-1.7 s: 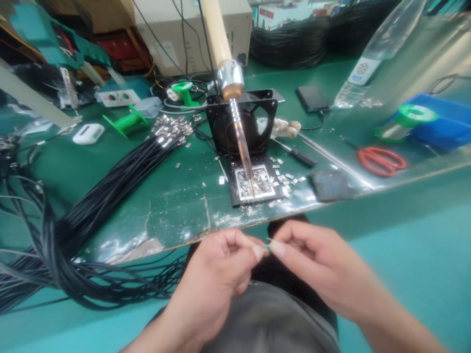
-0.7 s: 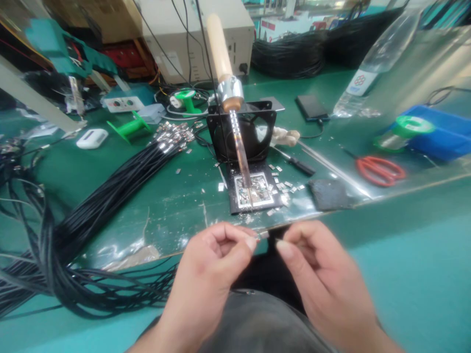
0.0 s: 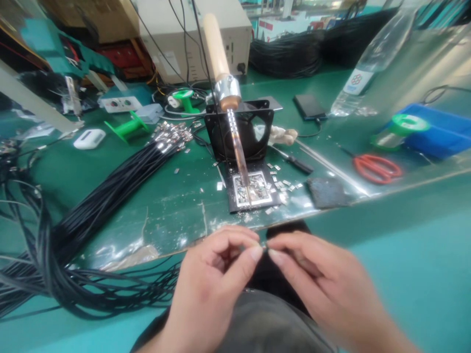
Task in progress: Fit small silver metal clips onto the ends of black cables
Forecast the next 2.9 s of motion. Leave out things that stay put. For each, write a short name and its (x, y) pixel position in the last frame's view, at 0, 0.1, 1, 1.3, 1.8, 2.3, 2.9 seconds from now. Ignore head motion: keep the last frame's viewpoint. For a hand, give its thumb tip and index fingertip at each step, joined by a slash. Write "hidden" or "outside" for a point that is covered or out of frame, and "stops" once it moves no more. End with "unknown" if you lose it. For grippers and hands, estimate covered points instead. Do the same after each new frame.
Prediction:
small silver cable connector: (264, 248) (266, 250) (272, 261) (275, 264) (269, 251) (267, 257) (266, 255)
left hand: (259, 246)/(260, 257) (260, 249)/(263, 259) (267, 259)/(271, 271) (273, 260)/(275, 272) (260, 249)/(261, 260) (263, 254)/(259, 268) (268, 253)/(258, 266)
right hand: (273, 252)/(265, 255) (274, 253)/(267, 260) (273, 260)/(276, 272) (270, 272)/(280, 276) (273, 243)/(268, 259) (269, 252)/(276, 272) (269, 251)/(275, 271)

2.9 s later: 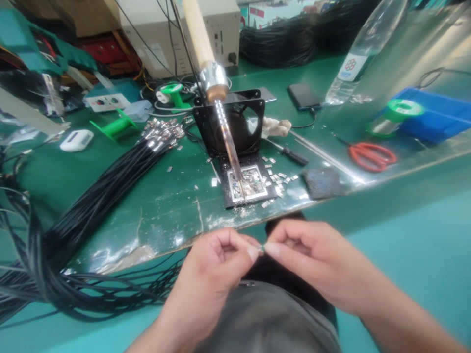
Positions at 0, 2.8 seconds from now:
small silver cable connector: (262, 249) (244, 220)
left hand: (264, 247)/(254, 260) (243, 216)/(234, 238)
right hand: (265, 244)/(272, 264) (316, 260)/(306, 249)

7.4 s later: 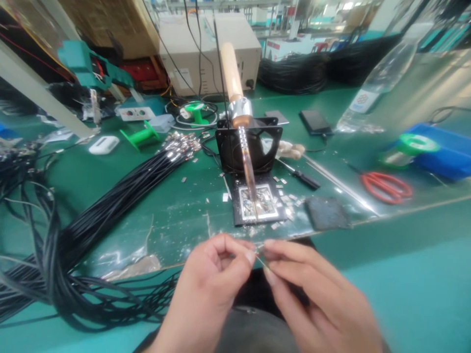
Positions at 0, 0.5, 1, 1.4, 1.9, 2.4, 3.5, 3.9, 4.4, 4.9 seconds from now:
small silver cable connector: (258, 249) (260, 250) (261, 247) (270, 254) (270, 259) (272, 279) (270, 271) stops
short piece of solder wire: (262, 262) (263, 262) (264, 258) (283, 247) (290, 268) (299, 291) hidden hidden hidden hidden
left hand: (255, 250)/(250, 267) (259, 251)/(251, 268) (260, 255)/(252, 263) (267, 257)/(256, 269) (264, 258)/(264, 265) (268, 272)/(274, 291) (264, 267)/(262, 282) (267, 271)/(263, 284) (273, 267)/(260, 284) (270, 267)/(257, 282)
right hand: (275, 272)/(265, 276) (276, 275)/(267, 277) (278, 274)/(268, 274) (295, 259)/(289, 267) (279, 271)/(267, 265) (276, 277)/(273, 293) (275, 262)/(278, 288) (274, 265)/(283, 288) (274, 264)/(276, 287) (275, 267)/(274, 288)

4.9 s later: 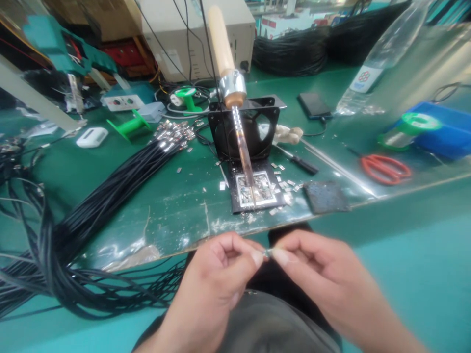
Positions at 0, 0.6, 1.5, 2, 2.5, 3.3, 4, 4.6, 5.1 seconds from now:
small silver cable connector: (268, 253) (267, 246) (262, 234) (263, 230) (261, 230) (261, 230) (260, 226) (260, 224) (261, 218)
short piece of solder wire: hidden (285, 247) (277, 234) (269, 239) (263, 239) (272, 234) (262, 236) (260, 230) (260, 222)
left hand: (268, 251)/(255, 266) (262, 249)/(255, 258) (257, 237)/(251, 249) (257, 234)/(251, 245) (258, 231)/(251, 243) (255, 227)/(248, 242) (256, 227)/(249, 240) (258, 222)/(250, 235) (258, 219)/(250, 230)
right hand: (273, 251)/(272, 270) (294, 251)/(293, 273) (285, 243)/(276, 242) (282, 244)/(273, 255) (277, 244)/(265, 251) (284, 239)/(279, 246) (275, 241)/(265, 244) (276, 238)/(266, 239) (276, 231)/(265, 232)

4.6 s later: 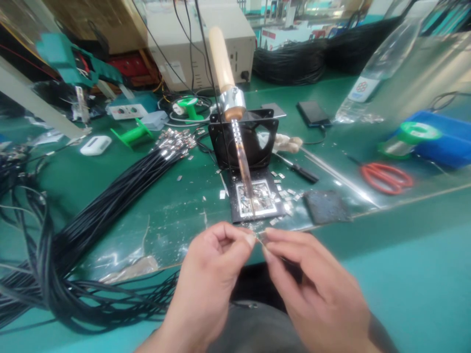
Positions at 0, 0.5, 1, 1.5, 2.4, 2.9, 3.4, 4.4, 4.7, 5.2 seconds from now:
small silver cable connector: (260, 235) (261, 230) (260, 222) (259, 218) (259, 218) (258, 221) (261, 230) (272, 263) stops
short piece of solder wire: (261, 242) (261, 234) (259, 227) (258, 222) (258, 222) (257, 225) (268, 226) (275, 250) (278, 246) hidden
left hand: (258, 234)/(250, 247) (259, 230)/(250, 242) (259, 222)/(250, 234) (258, 217)/(249, 229) (258, 217)/(248, 226) (257, 218)/(247, 228) (263, 230)/(249, 244) (273, 263)/(269, 271) stops
right hand: (277, 250)/(266, 252) (277, 244)/(265, 245) (272, 232)/(262, 234) (271, 229)/(261, 231) (272, 227)/(263, 230) (270, 229)/(260, 230) (278, 232)/(273, 239) (282, 254)/(283, 268) (286, 252)/(287, 265) (289, 271)/(285, 281)

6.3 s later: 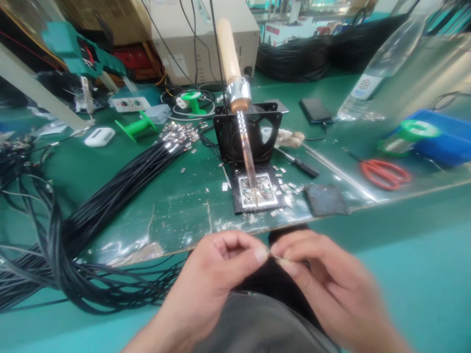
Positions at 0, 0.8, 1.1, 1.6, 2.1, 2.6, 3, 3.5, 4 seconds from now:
small silver cable connector: (269, 252) (269, 251) (268, 249) (269, 249) (268, 251) (269, 254) (269, 253) (268, 250) (265, 233)
short piece of solder wire: hidden hidden hidden (275, 234) (271, 239) (272, 242) (272, 242) stops
left hand: (280, 250)/(270, 259) (279, 246)/(267, 257) (275, 246)/(267, 258) (268, 248)/(265, 259) (269, 250)/(262, 260) (274, 254)/(262, 265) (272, 256)/(260, 263) (271, 257)/(258, 262) (263, 239)/(254, 249)
right hand: (286, 258)/(285, 267) (287, 263)/(285, 272) (288, 265)/(283, 274) (274, 233)/(278, 252) (278, 246)/(281, 260) (280, 252)/(280, 265) (281, 253)/(281, 265) (277, 247)/(277, 259) (281, 248)/(274, 253)

